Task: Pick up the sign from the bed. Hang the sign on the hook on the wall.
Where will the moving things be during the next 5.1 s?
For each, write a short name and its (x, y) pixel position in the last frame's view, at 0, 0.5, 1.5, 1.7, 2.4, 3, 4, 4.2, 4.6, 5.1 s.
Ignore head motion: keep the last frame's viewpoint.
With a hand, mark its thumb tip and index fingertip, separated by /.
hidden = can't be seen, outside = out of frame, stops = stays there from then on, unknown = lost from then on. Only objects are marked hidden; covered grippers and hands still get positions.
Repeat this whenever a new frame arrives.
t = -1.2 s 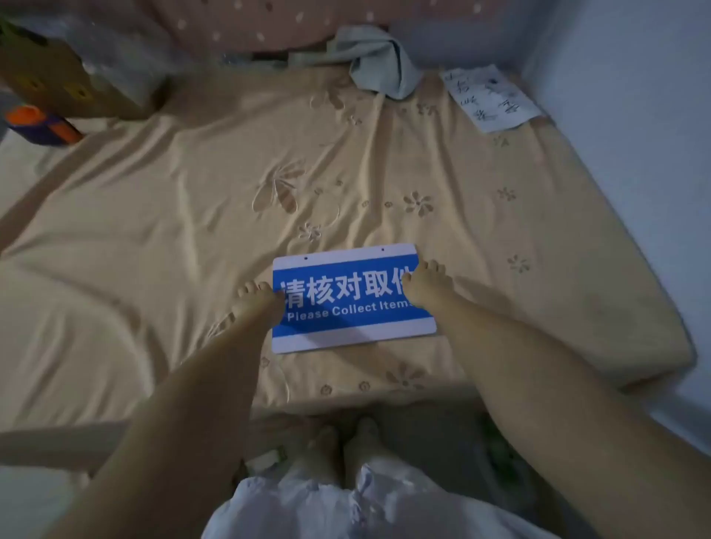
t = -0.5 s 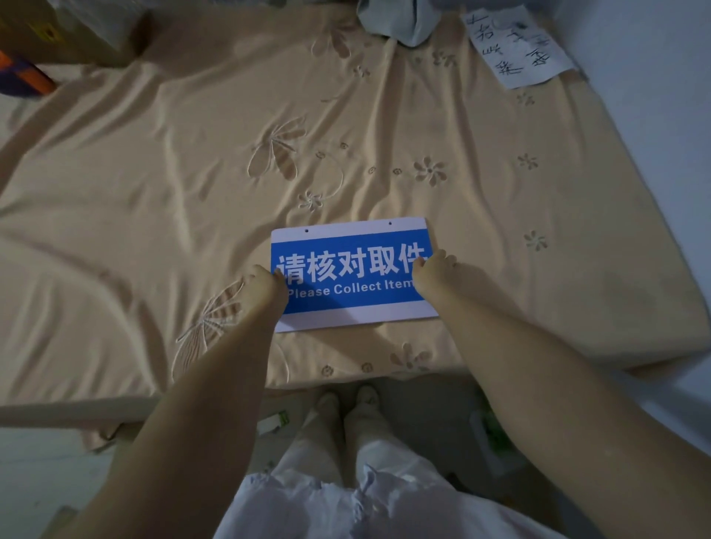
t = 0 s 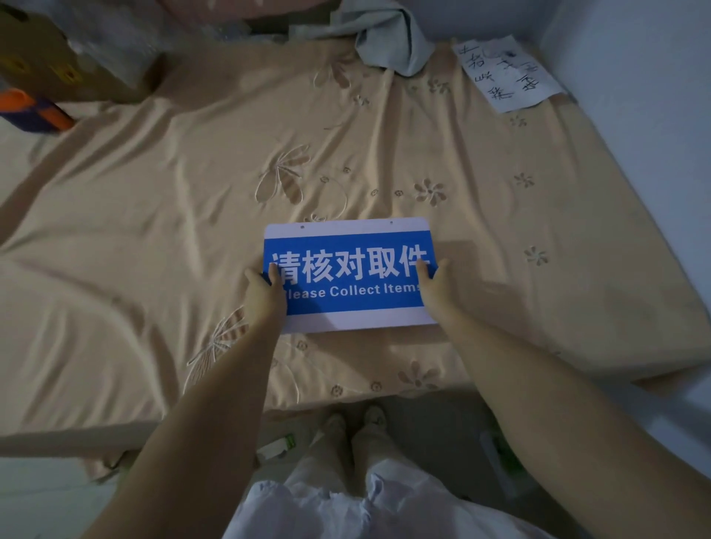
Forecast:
blue and white sign: (351, 273) (360, 226) outside outside hidden hidden hidden hidden hidden hidden
left hand: (271, 267)/(267, 282) (270, 199)/(262, 180) outside outside unknown
right hand: (419, 257)/(428, 270) (441, 217)/(452, 197) outside unknown

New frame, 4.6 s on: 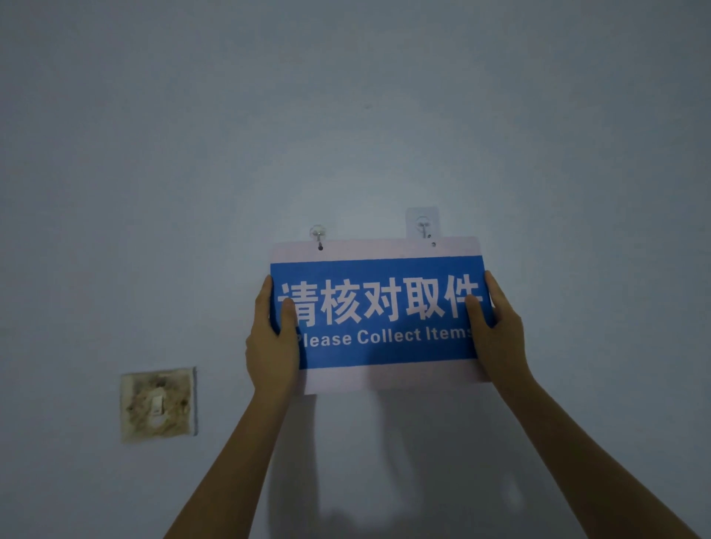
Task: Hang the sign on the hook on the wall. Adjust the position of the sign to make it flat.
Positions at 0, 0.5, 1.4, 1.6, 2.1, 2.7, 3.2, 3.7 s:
left hand: (286, 299)/(265, 274) (283, 300)/(262, 273) (298, 307)/(274, 285) (296, 305)/(273, 282) (291, 303)/(265, 278) (287, 326)/(265, 295) (375, 383)/(363, 348) (333, 407)/(307, 371)
right hand: (471, 297)/(488, 271) (468, 306)/(484, 281) (474, 268)/(484, 241) (472, 277)/(484, 250) (463, 292)/(476, 268) (452, 321)/(477, 299) (395, 369)/(397, 339) (439, 381)/(438, 353)

